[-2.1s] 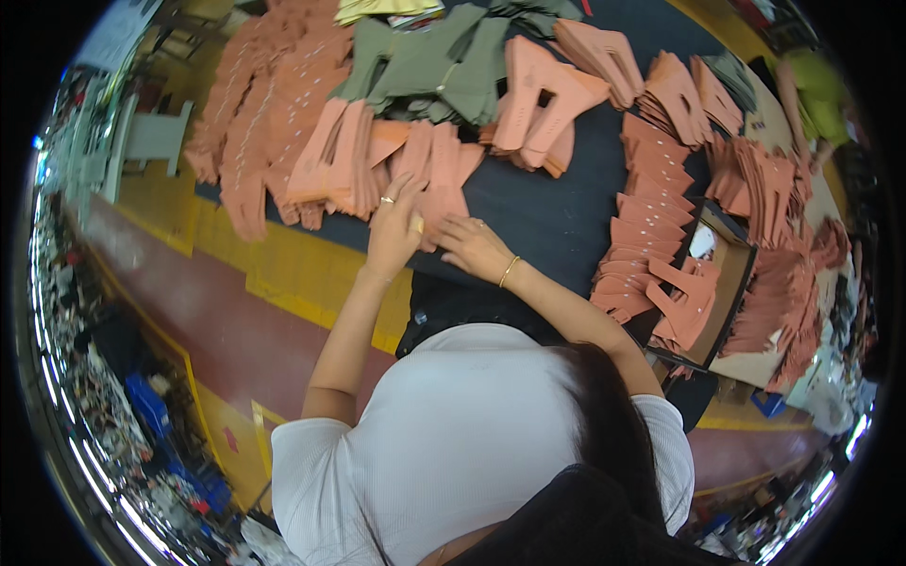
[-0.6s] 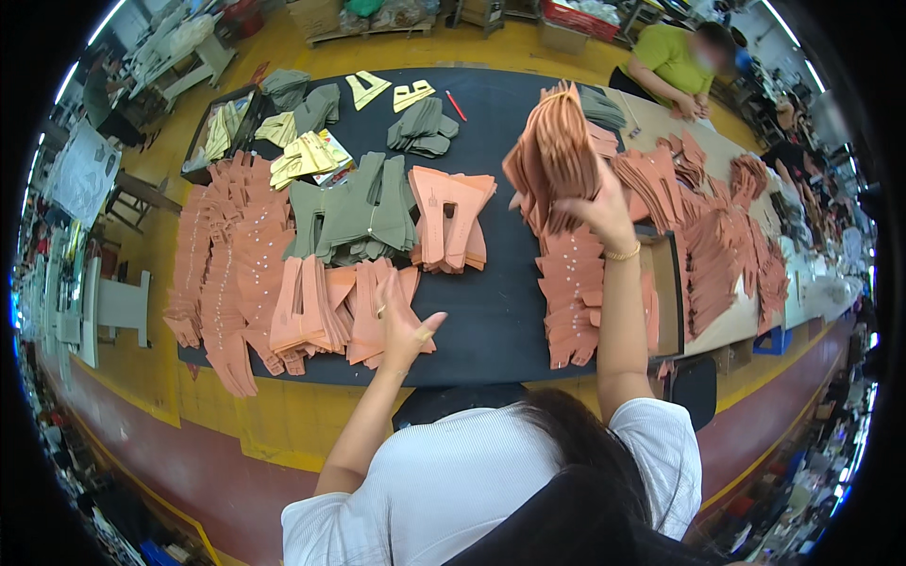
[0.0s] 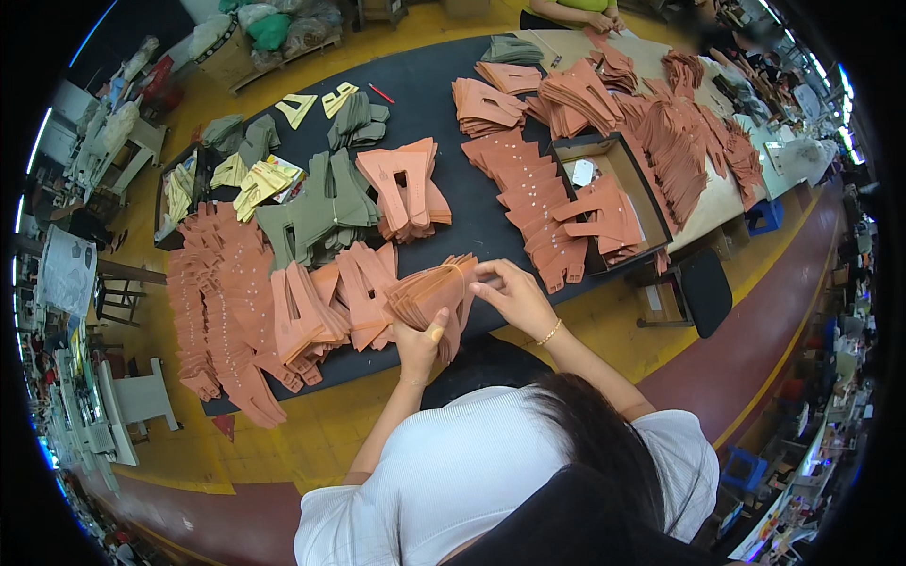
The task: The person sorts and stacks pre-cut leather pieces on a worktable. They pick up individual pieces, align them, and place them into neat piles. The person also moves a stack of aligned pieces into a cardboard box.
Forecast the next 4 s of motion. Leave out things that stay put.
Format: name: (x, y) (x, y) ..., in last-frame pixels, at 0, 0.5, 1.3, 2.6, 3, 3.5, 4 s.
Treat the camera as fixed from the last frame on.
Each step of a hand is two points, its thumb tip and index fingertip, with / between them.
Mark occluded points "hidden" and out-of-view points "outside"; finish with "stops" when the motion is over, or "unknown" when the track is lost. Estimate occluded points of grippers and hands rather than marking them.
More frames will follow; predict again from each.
stack of salmon leather pieces: (430, 297) (436, 290) (482, 275) (442, 289) (393, 255) (363, 232) (443, 271)
yellow rubber band: (456, 270) (451, 267) (496, 265) (450, 278) (513, 253) (502, 293) hidden
left hand: (447, 309)/(427, 289) (457, 317)/(432, 292) (496, 311)/(493, 267) (446, 317)/(414, 284) (376, 264)/(353, 257) (345, 265)/(320, 246) (436, 263)/(415, 256)
right hand: (474, 287)/(480, 276) (460, 284)/(461, 285) (512, 274)/(512, 269) (486, 246)/(491, 251) (541, 255)/(541, 272) (500, 282)/(501, 292) (586, 156)/(590, 160)

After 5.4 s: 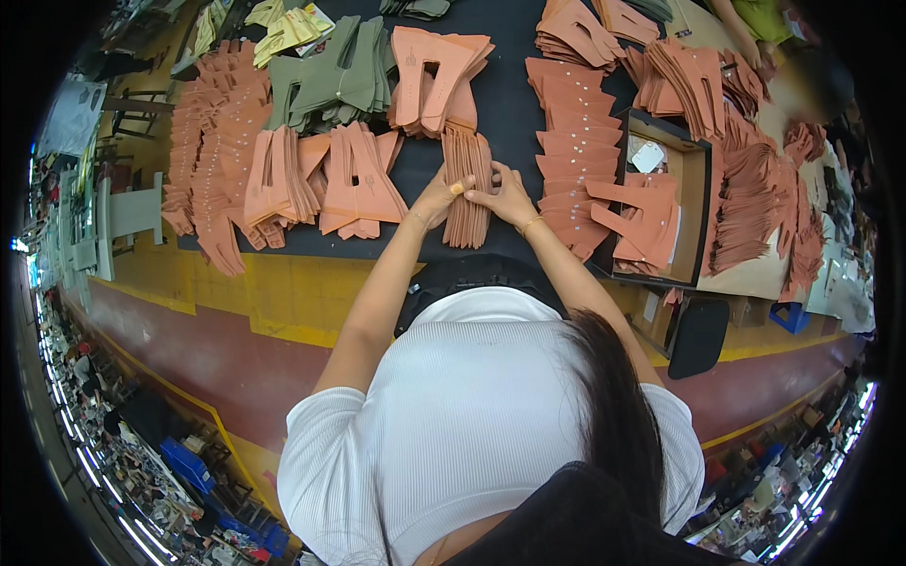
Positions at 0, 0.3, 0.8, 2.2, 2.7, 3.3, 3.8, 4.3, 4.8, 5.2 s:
stack of salmon leather pieces: (466, 187) (466, 187) (445, 182) (460, 181) (471, 190) (463, 192) (471, 183) (471, 189) (470, 207) (466, 207)
smaller stack of salmon leather pieces: hidden hidden (496, 184) (580, 149) stops
left hand: (475, 174)/(468, 159) (467, 169)/(471, 161) (454, 169)/(458, 172) (467, 186)/(463, 164) (460, 215)/(436, 169) (453, 220)/(436, 190) (460, 209)/(437, 188) (457, 209)/(438, 180) (453, 235)/(434, 199) (449, 235)/(429, 199)
right hand: (464, 197)/(493, 166) (459, 198)/(494, 164) (491, 183)/(509, 166) (483, 190)/(480, 162) (482, 201)/(476, 173) (481, 167)/(472, 166) (504, 157)/(500, 150) (494, 160)/(495, 160) (497, 184)/(494, 188) (495, 183)/(493, 187)

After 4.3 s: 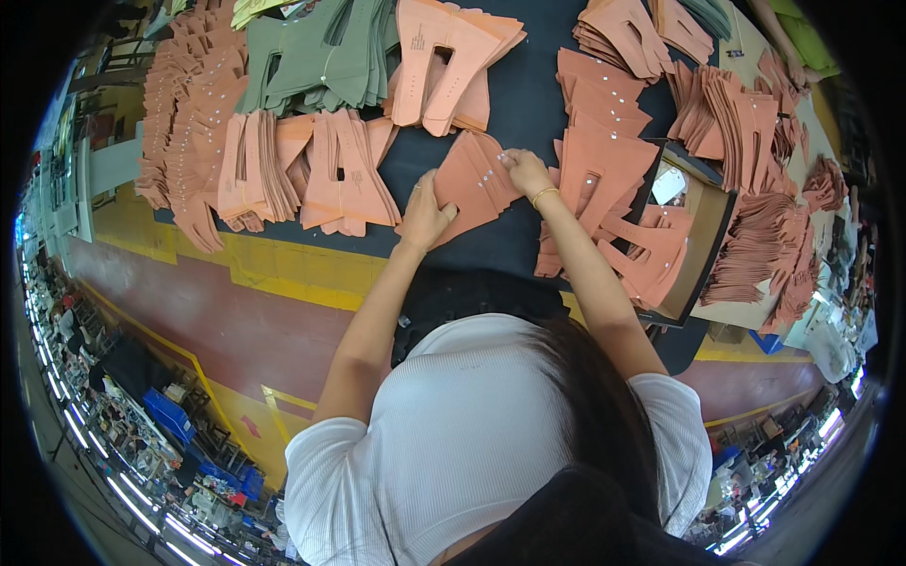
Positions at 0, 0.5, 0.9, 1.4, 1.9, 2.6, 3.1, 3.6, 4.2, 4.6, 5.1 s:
stack of salmon leather pieces: (470, 184) (467, 202) (462, 203) (465, 189) (461, 190) stops
left hand: (452, 207)/(435, 172) (445, 232)/(428, 192) (441, 233)/(422, 191) (444, 217)/(424, 177) (442, 219)/(424, 184) (439, 224)/(419, 201) (440, 223)/(420, 197) (445, 223)/(422, 199) (439, 226)/(422, 210) (443, 228)/(421, 212) (438, 233)/(417, 222)
right hand: (501, 154)/(502, 152) (499, 179)/(495, 181) (498, 178)/(494, 180) (508, 150)/(511, 149) (499, 170)/(501, 168) (485, 185)/(488, 183) (490, 186)/(490, 186) (491, 184)/(497, 184) (487, 182)/(493, 183) stops

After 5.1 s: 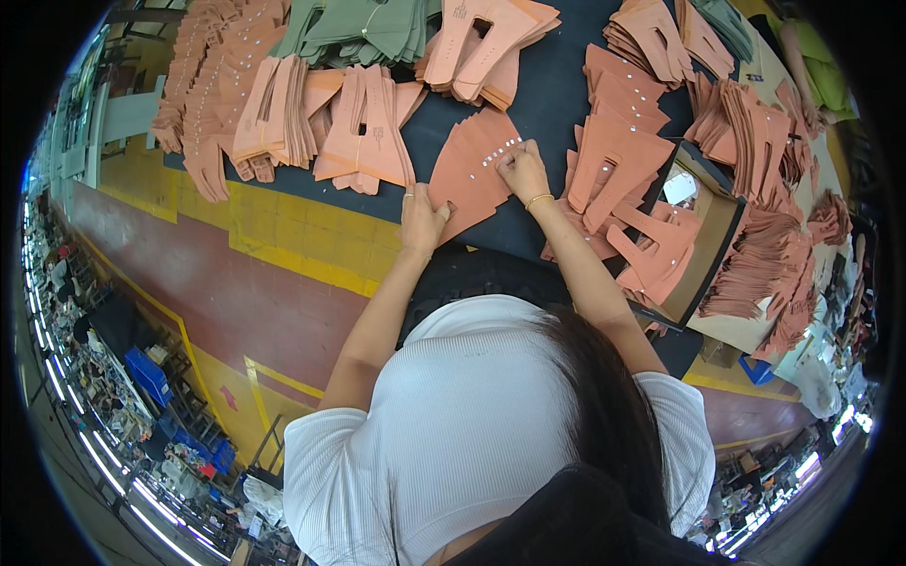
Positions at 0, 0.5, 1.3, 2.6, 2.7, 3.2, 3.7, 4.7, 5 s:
slotted salmon leather piece: hidden hidden hidden (612, 162) (611, 158) (609, 159) (472, 176) (545, 133) (501, 45)
right hand: (500, 163)/(507, 162) (499, 164)/(505, 163) (488, 179)/(492, 177) (635, 139)/(642, 126) (632, 139)/(638, 125) (637, 158)/(639, 149) (492, 154)/(497, 148) (565, 142)/(571, 131) (608, 11)/(620, 3)

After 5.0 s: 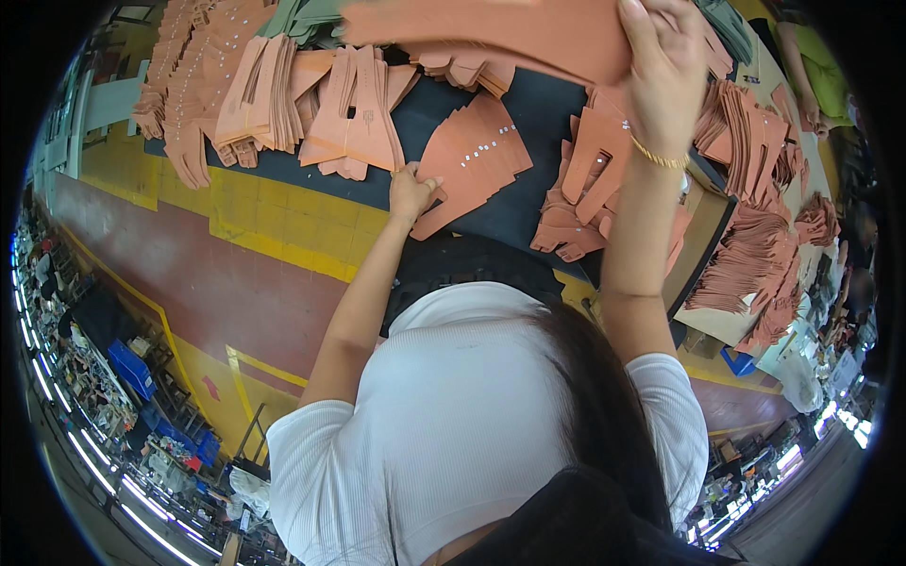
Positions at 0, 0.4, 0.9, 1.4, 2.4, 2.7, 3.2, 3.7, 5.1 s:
stack of salmon leather pieces: (470, 158) (468, 159) (467, 161) (467, 161) (483, 142) (477, 149) (472, 158) stops
slotted salmon leather piece: (517, 31) (486, 14) (486, 14) (486, 14) (486, 14) (486, 14) hidden hidden hidden
slotted salmon leather piece: hidden hidden (602, 156) (579, 190) (446, 186) (443, 193) (483, 20) (469, 19) (469, 19)
slotted salmon leather piece: hidden hidden hidden hidden hidden hidden hidden (602, 153) (579, 199)
left hand: (440, 180)/(429, 173) (436, 179)/(426, 172) (434, 179)/(426, 173) (432, 178)/(426, 168) (412, 180)/(415, 172) (415, 182)/(419, 175) (427, 168)/(420, 168) (441, 170)/(435, 163) (457, 143)/(451, 134)
right hand: (624, 6)/outside (560, 39)/(560, 33) (619, 139)/(624, 122) (604, 181)/(606, 172) (464, 168)/(469, 165) (471, 186)/(476, 180) outside (602, 123)/(609, 109) (587, 173)/(586, 162)

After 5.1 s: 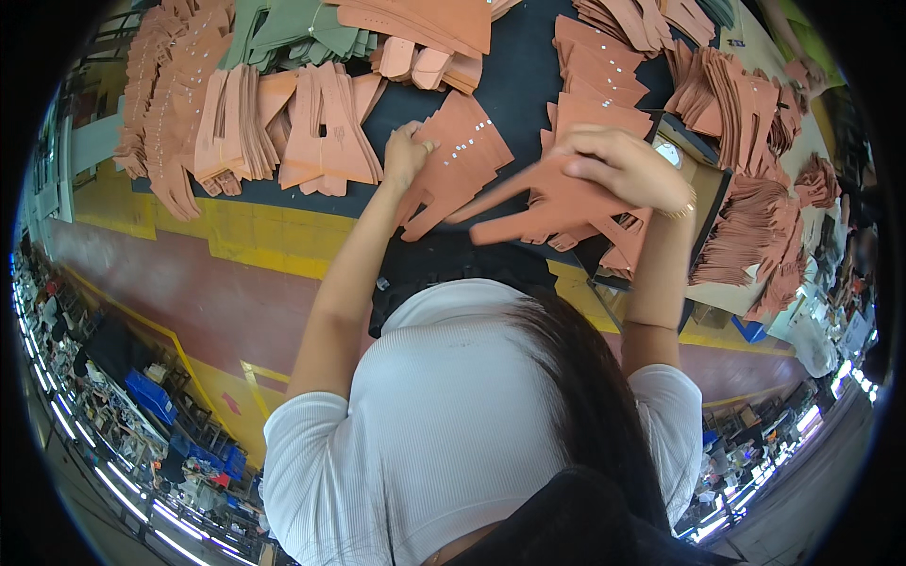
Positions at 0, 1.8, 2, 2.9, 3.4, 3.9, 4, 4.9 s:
stack of salmon leather pieces: (456, 156) (457, 156) (452, 158) (449, 161) (449, 160) (452, 157) (440, 165) (449, 144)
slotted salmon leather piece: (559, 195) (425, 1) (431, 19) stops
slotted salmon leather piece: hidden hidden hidden (589, 138) (597, 149) (561, 145) (496, 164) (439, 176)
left hand: (436, 143)/(429, 135) (421, 150)/(430, 134) (424, 144)/(419, 127) (425, 143)/(424, 129) (425, 142)/(423, 129) (423, 141)/(415, 129) (423, 143)/(415, 128) (408, 155)/(417, 146)
right hand: (566, 166)/(565, 154) outside (531, 14)/(532, 11) (615, 114)/(621, 100) (630, 136)/(632, 131) (598, 157)/(590, 142) (539, 161)/(533, 149) (450, 147)/(451, 138)

